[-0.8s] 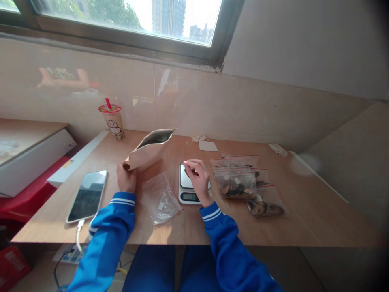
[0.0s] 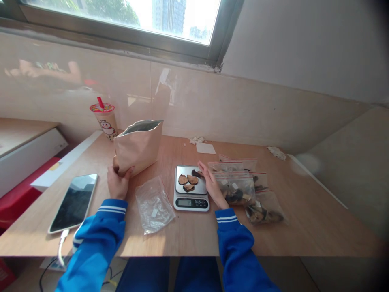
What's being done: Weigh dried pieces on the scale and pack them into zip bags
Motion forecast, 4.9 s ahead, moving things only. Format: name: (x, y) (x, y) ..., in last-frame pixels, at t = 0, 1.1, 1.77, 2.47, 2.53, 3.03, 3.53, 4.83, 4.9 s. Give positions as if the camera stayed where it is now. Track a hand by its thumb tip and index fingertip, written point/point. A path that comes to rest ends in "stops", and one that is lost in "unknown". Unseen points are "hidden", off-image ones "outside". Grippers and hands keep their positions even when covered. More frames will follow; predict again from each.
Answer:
kraft paper pouch with red label: (139, 148) (139, 148) (140, 148) (157, 173) (158, 175) (157, 174) (147, 163) (146, 150) (146, 150)
right hand: (204, 169)/(198, 162) (180, 183)/(180, 178) (201, 184)/(196, 179) unknown

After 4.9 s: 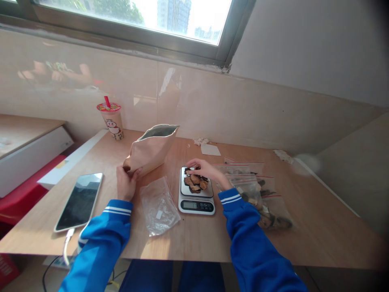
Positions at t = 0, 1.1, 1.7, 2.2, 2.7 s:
right hand: (189, 172)/(187, 166) (215, 176)/(210, 177) (208, 194)/(206, 187) (198, 175)/(193, 172) (190, 175)/(189, 175)

